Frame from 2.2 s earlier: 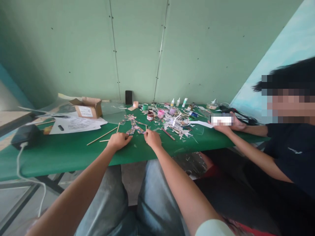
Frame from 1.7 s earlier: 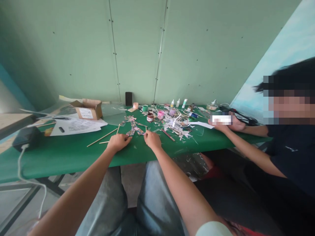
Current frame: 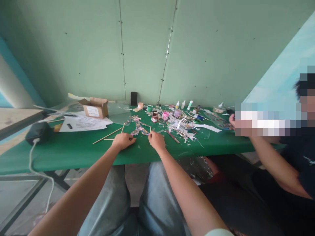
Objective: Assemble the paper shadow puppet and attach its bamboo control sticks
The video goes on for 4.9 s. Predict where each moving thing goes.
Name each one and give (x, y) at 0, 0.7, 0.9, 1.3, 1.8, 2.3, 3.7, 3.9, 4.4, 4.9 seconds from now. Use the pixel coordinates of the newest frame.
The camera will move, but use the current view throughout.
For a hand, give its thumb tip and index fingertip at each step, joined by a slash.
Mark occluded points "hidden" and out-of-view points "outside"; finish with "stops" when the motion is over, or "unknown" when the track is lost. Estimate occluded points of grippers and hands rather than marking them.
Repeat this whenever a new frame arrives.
left hand: (135, 138)/(130, 144) (135, 135)/(131, 141) (135, 135)/(131, 141) (135, 135)/(131, 141) (133, 135)/(134, 134) (131, 135)/(134, 134) (132, 137)/(135, 139) stops
right hand: (150, 135)/(150, 136) (150, 135)/(150, 137) (150, 135)/(150, 136) (151, 135)/(150, 136) (151, 135)/(150, 136) (151, 135)/(150, 136) (155, 112)/(153, 113) (154, 113)/(152, 114) (151, 113)/(151, 114) (154, 113)/(153, 114)

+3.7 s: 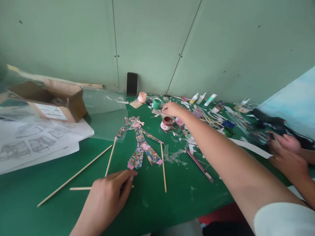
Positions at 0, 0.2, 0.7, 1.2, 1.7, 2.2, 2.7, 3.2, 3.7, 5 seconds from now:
right hand: (165, 112)/(162, 113) (162, 112)/(159, 113) (158, 111)/(156, 111) (162, 111)/(160, 112) (161, 109)/(161, 110) (160, 112)/(159, 114) stops

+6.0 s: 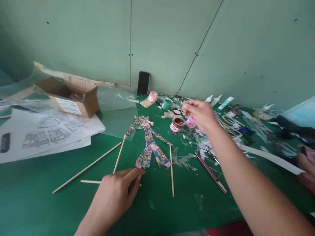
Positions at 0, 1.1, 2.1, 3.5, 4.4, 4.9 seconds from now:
short bamboo stick: (99, 182) (143, 215) (147, 212) (145, 205) (144, 201) (144, 198)
small piece of clear tape: (182, 105) (177, 232) (176, 217) (174, 217) (175, 213) (177, 204)
left hand: (138, 175)/(143, 174) (182, 231)/(180, 227) (171, 213)/(175, 216) (166, 216)/(172, 235) (167, 213)/(169, 233) (168, 203)/(173, 209)
right hand: (181, 106)/(182, 106) (182, 229)/(173, 230) (177, 217)/(178, 229) (178, 216)/(182, 233) (182, 211)/(184, 227) (185, 203)/(185, 219)

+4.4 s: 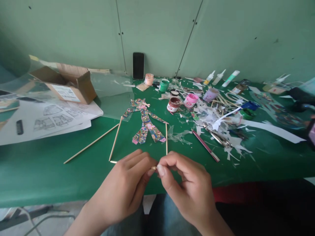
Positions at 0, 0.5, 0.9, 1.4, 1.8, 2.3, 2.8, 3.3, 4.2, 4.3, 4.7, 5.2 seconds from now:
short bamboo stick: (134, 165) (135, 163) (137, 155) (135, 158) (134, 151) (134, 153) (136, 160) (137, 160) (137, 161) (136, 161) (135, 157) (132, 154)
small piece of clear tape: (156, 168) (159, 164) (158, 154) (160, 157) (159, 149) (157, 155) (158, 161) (158, 162) (160, 162) (159, 161) (160, 158) (158, 151)
left hand: (150, 170)/(151, 183) (153, 164)/(158, 169) (151, 154)/(153, 164) (153, 158)/(160, 160) (151, 149)/(156, 152) (150, 154)/(156, 157) (151, 161)/(157, 166) (152, 162)/(159, 165) (151, 162)/(160, 165) (151, 161)/(159, 164) (150, 159)/(158, 156) (149, 153)/(154, 150)
right hand: (161, 166)/(161, 176) (164, 161)/(163, 171) (162, 152)/(161, 161) (164, 154)/(161, 163) (162, 147)/(160, 154) (163, 154)/(161, 163) (163, 159)/(163, 170) (163, 160)/(162, 171) (164, 161)/(163, 171) (165, 160)/(162, 170) (164, 157)/(164, 167) (159, 150)/(160, 158)

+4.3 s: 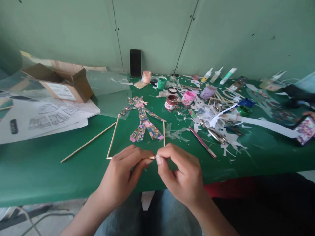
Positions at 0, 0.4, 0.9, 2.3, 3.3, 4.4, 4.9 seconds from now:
short bamboo stick: (132, 158) (131, 153) (129, 151) (124, 153) stops
small piece of clear tape: (155, 157) (156, 154) (155, 148) hidden hidden hidden hidden
left hand: (148, 158)/(155, 160) (146, 156)/(155, 153) (145, 150)/(151, 147) (143, 149)/(147, 146) (143, 147)/(146, 145) (146, 151)/(151, 146) (144, 150)/(147, 147)
right hand: (160, 156)/(158, 166) (160, 153)/(159, 163) (156, 147)/(157, 155) (152, 151)/(153, 155) (151, 148)/(154, 153) (150, 151)/(153, 156) (146, 150)/(148, 156)

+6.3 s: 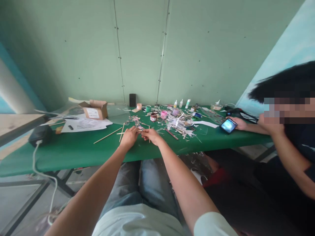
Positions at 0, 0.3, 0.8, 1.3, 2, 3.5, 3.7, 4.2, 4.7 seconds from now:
short bamboo stick: (129, 132) (130, 133) (130, 133) (129, 134) (129, 132) (124, 169) (125, 171) (132, 171) (126, 177)
left hand: (138, 132)/(139, 133) (139, 132)/(140, 132) (139, 132)/(139, 132) (140, 133)/(139, 129) (140, 134)/(140, 134) (141, 167)/(142, 165) (141, 167)/(143, 167) (141, 168)/(144, 171) (143, 170)/(142, 171)
right hand: (137, 132)/(140, 135) (139, 132)/(141, 134) (141, 130)/(140, 129) (142, 129)/(141, 129) (140, 132)/(141, 134) (141, 165)/(140, 171) (141, 166)/(140, 173) (142, 168)/(144, 175) (142, 168)/(141, 174)

